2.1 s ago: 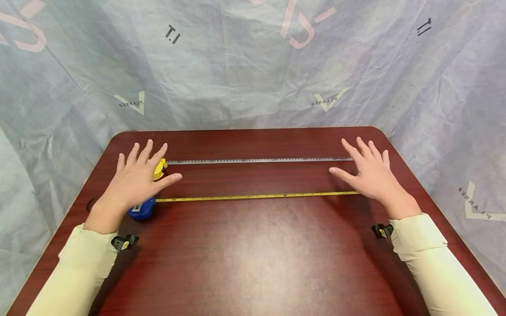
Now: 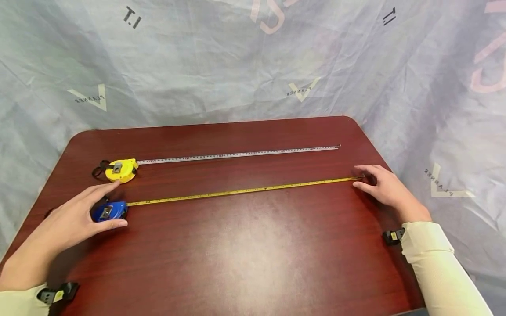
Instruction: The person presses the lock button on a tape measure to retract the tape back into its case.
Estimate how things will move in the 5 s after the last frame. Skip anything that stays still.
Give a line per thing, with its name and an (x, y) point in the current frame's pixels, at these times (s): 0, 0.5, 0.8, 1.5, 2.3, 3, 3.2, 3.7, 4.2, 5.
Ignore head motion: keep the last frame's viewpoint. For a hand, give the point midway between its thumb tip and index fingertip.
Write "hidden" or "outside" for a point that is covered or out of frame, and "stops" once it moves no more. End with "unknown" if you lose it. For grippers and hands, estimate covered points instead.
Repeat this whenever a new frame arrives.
blue tape measure: (111, 212) (111, 212) (111, 212) (111, 212) (106, 205) (95, 192) (93, 189) (92, 185) stops
left hand: (123, 202) (126, 204) (126, 206) (126, 211) (120, 206) (112, 196) (109, 196) stops
right hand: (356, 177) (356, 179) (355, 179) (357, 178) (361, 173) (371, 158) (371, 155) (373, 149) stops

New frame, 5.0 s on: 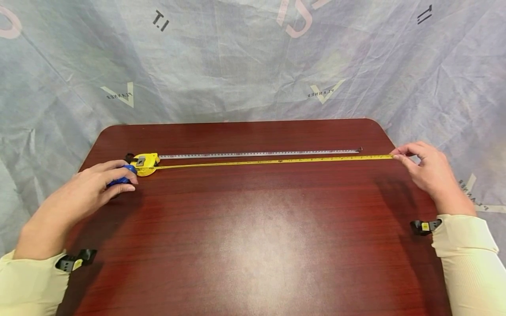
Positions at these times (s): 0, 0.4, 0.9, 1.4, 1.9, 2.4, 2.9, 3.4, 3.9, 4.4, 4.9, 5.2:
blue tape measure: (121, 178) (122, 177) (124, 178) (126, 175) (127, 177) (129, 175) (133, 175) (135, 175) (137, 177) (139, 179) (148, 177) (152, 177)
left hand: (133, 189) (133, 189) (138, 184) (137, 175) (138, 178) (142, 177) (146, 178) (147, 178) (147, 181) (150, 182) (159, 182) (163, 181)
right hand: (396, 155) (394, 157) (390, 158) (388, 158) (386, 158) (383, 159) (375, 158) (367, 158) (364, 158) (360, 162) (354, 161) (351, 160)

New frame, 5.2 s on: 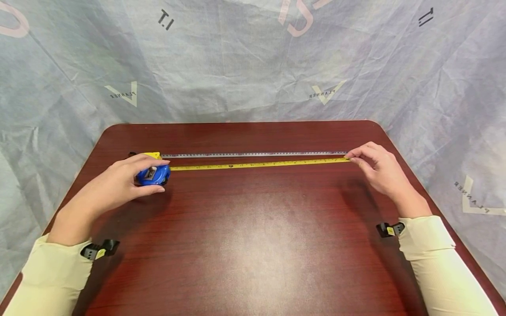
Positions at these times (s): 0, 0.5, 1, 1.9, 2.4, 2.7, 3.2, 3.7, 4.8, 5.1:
blue tape measure: (153, 175) (158, 173) (163, 172) (170, 171) (173, 171) (176, 172) (181, 173) (187, 172) (205, 170) (211, 168)
left hand: (165, 178) (169, 177) (175, 175) (182, 173) (184, 173) (187, 174) (191, 174) (197, 173) (216, 172) (222, 171)
right hand: (352, 160) (346, 160) (336, 160) (320, 159) (315, 161) (310, 162) (301, 162) (291, 162) (272, 161) (267, 162)

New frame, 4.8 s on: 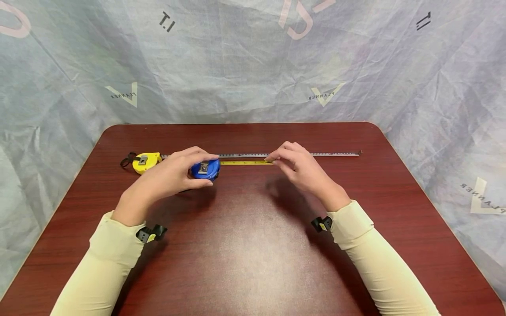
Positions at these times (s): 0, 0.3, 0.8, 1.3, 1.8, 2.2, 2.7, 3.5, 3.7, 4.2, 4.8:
blue tape measure: (205, 169) (210, 168) (218, 169) (224, 170) (227, 172) (229, 171) (226, 171) (199, 173) (183, 174) (154, 181) (141, 197)
left hand: (216, 172) (221, 171) (229, 173) (234, 174) (237, 174) (239, 175) (236, 173) (209, 174) (193, 176) (163, 182) (151, 198)
right hand: (272, 162) (266, 162) (258, 164) (252, 166) (248, 166) (247, 164) (248, 164) (274, 166) (288, 166) (316, 168) (337, 171)

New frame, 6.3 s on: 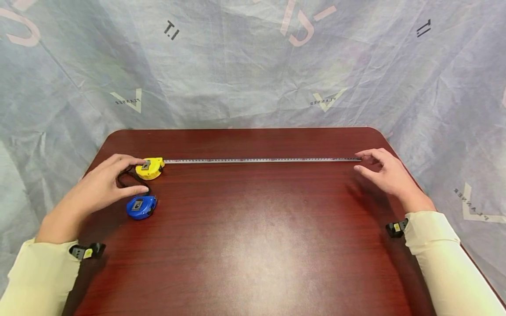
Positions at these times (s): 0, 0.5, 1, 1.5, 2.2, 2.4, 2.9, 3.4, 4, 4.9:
yellow tape measure: (149, 169) (149, 169) (149, 169) (150, 166) (149, 167) (146, 166) (142, 163) (137, 158) (132, 159) (131, 159)
left hand: (145, 177) (150, 161) (155, 162) (158, 166) (157, 167) (155, 167) (151, 163) (147, 158) (143, 161) (139, 169)
right hand: (357, 163) (362, 154) (360, 155) (359, 160) (362, 161) (364, 158) (371, 152) (377, 149) (382, 148) (383, 148)

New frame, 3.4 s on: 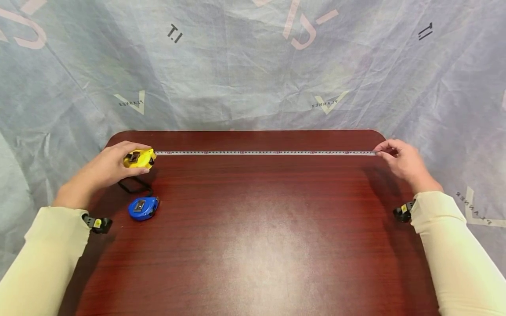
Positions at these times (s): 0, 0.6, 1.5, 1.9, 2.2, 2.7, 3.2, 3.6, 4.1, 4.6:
left hand: (149, 159) (146, 162) (142, 170) (143, 167) (145, 159) (144, 163) (147, 164) (148, 164) (151, 165) (156, 166)
right hand: (379, 152) (384, 150) (385, 150) (384, 152) (383, 151) (383, 152) (378, 152) (371, 151) (361, 153) (352, 154)

